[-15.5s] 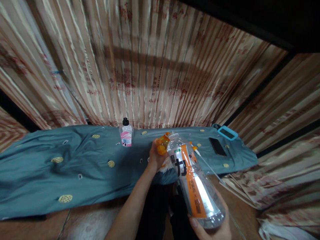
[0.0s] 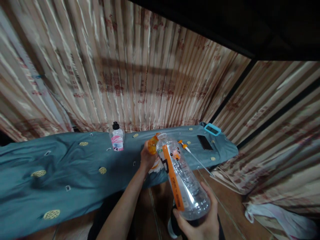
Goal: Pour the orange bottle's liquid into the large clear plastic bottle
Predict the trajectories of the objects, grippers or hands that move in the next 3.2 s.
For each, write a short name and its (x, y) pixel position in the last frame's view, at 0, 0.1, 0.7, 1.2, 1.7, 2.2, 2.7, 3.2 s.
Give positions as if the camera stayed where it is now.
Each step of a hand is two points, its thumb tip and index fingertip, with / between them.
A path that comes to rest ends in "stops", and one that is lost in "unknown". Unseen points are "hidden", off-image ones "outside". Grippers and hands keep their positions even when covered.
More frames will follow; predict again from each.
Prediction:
right hand: (178, 203)/(201, 185) (179, 203)/(201, 184) (180, 200)/(199, 178) (183, 201)/(201, 179) (183, 201)/(203, 180) (183, 199)/(203, 179) stops

